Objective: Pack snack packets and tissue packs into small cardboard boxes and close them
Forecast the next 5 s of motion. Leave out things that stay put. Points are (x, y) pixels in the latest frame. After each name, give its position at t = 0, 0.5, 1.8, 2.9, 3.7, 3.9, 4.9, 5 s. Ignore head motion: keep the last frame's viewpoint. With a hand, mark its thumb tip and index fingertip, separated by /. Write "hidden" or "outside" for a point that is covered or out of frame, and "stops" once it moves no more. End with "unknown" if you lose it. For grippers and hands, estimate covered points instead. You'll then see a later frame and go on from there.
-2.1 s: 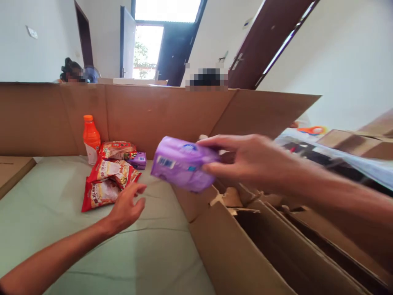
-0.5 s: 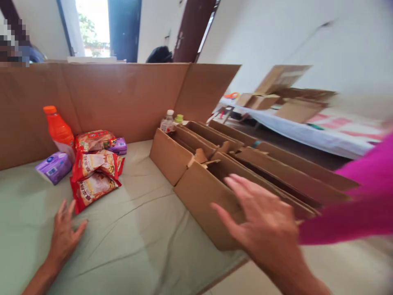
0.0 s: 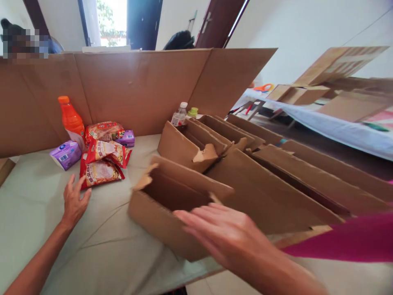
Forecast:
small cardboard box: (175, 206) (112, 216) (106, 202) (77, 209) (63, 212) (67, 203) (88, 195) (89, 199)
red snack packet: (103, 152) (103, 152) (106, 155) (138, 130) (85, 205) (89, 207) hidden hidden
left hand: (89, 188)/(86, 177) (59, 256)/(59, 217) (83, 231)/(77, 212) (65, 232)/(80, 220) (61, 230)/(72, 226) (62, 228)/(62, 210) (74, 220)/(79, 201) (78, 232)/(83, 204)
right hand: (189, 225)/(176, 222) (169, 205)/(161, 197) (123, 153)/(126, 156) (146, 150)/(153, 147) (106, 203)/(104, 200) (117, 183)/(115, 186) (130, 214)/(122, 190) (136, 212)/(126, 190)

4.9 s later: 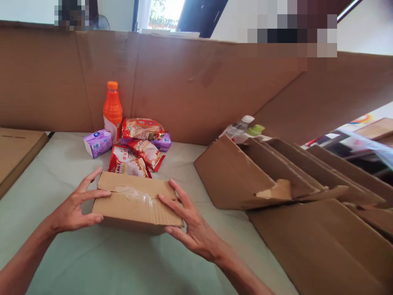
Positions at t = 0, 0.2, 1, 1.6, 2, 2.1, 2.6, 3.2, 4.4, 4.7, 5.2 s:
small cardboard box: (140, 203) (145, 207) (2, 163) (21, 138) (24, 132) (24, 131) (27, 124) stops
small cardboard box: (239, 174) (239, 174) (239, 174) (239, 174) (239, 174) (239, 174) (221, 218) (143, 229) (144, 231) (148, 228) (141, 222)
red snack packet: (128, 163) (128, 163) (128, 163) (128, 163) (128, 163) (128, 163) (128, 163) (128, 163) (137, 213) (122, 215) (141, 219)
left hand: (103, 215)/(111, 196) (104, 228)/(115, 201) outside (7, 142)/outside unknown
right hand: (165, 229)/(160, 198) (171, 229)/(164, 199) (14, 142)/(3, 134) (21, 129)/(23, 123) (103, 160)/(102, 154) (157, 151)/(157, 140) (249, 228)/(249, 234) (207, 236)/(183, 216) (160, 216)/(161, 229) (147, 216)/(136, 217) (176, 262)/(181, 217)

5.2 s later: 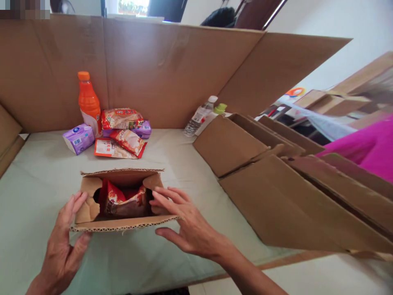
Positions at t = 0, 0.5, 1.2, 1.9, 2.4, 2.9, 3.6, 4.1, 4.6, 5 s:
small cardboard box: (122, 201) (122, 199) (105, 208) outside hidden hidden hidden outside stops
small cardboard box: (228, 145) (228, 145) (228, 145) (228, 145) (228, 145) (252, 132) (146, 178) (139, 174) (143, 200) (139, 198)
large red patterned snack bag: (122, 118) (122, 118) (122, 118) (122, 118) (122, 118) (122, 118) (122, 118) (119, 112) (145, 152) (136, 176)
left hand: (87, 226)/(75, 195) (87, 214)/(93, 199) (53, 256)/(56, 236) outside unknown
right hand: (159, 230)/(158, 191) (158, 212)/(146, 187) (134, 201)/(116, 189) outside (84, 177)/(80, 173) (243, 120)/(239, 123) (161, 174)/(157, 174) (130, 105)/(127, 109) (164, 152)/(160, 157) (153, 164)/(147, 172)

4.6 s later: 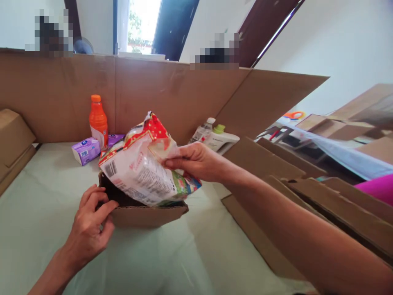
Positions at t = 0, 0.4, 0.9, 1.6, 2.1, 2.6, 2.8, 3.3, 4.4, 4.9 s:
small cardboard box: (144, 209) (141, 204) (139, 196) (144, 193) (138, 194) (141, 197) (140, 194) (143, 202) (28, 148) (32, 146)
large red patterned snack bag: (147, 166) (138, 189) (133, 197) (138, 193) (134, 193) hidden hidden hidden hidden hidden
left hand: (105, 210)/(118, 205) (105, 211)/(118, 208) (104, 208)/(117, 202) (109, 205)/(121, 192) (107, 213)/(101, 187) (110, 197)/(107, 175) (110, 197)/(117, 190) (108, 220)/(117, 201) (34, 161)/(28, 150) unknown
right hand: (164, 167)/(161, 171) (154, 177)/(149, 185) (150, 190)/(140, 186) (145, 188)/(128, 189) (179, 213)/(169, 190) (164, 198)/(158, 172) (171, 205)/(157, 188) (178, 216)/(167, 193) (43, 162)/(41, 150) (163, 177)/(160, 169)

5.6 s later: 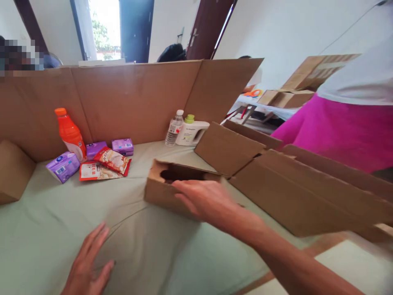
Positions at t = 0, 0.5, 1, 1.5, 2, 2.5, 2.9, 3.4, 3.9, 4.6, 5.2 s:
small cardboard box: (181, 187) (103, 215) (118, 214) (127, 217) (125, 213) (122, 218) (124, 220) (122, 216) (125, 209) stops
red snack packet: (114, 161) (114, 161) (114, 161) (114, 161) (113, 164) (172, 146) (122, 216) (109, 222) (121, 211) (121, 211) hidden
left hand: (106, 257)/(109, 231) (85, 244)/(97, 227) (93, 247)/(101, 245) (81, 250)/(95, 244) (76, 255)/(93, 245) (83, 247)/(96, 241) (81, 251)/(95, 248) (84, 252)/(76, 233) (91, 231)/(89, 221) (94, 236)/(98, 224) (96, 224)/(102, 211)
right hand: (180, 195)/(176, 196) (139, 248)/(137, 221) (136, 219)/(142, 222) (160, 178)/(158, 182) (117, 164)/(116, 161) (164, 180)/(164, 178) (147, 206)/(149, 215) (135, 210)/(123, 209) (158, 185)/(152, 185) (165, 222)/(147, 200) (159, 223)/(145, 198)

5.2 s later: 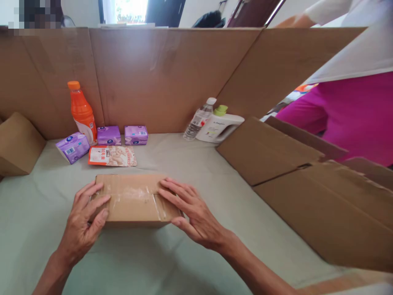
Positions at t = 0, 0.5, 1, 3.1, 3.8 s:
small cardboard box: (135, 199) (129, 208) outside hidden outside
small cardboard box: (329, 213) (329, 213) hidden (389, 259) (119, 216)
left hand: (101, 211)/(109, 199) (93, 235)/(102, 214) outside unknown
right hand: (171, 222)/(159, 193) (168, 222)/(158, 196) (42, 196)/(39, 180) (350, 221)/(343, 220) (166, 236)/(156, 215)

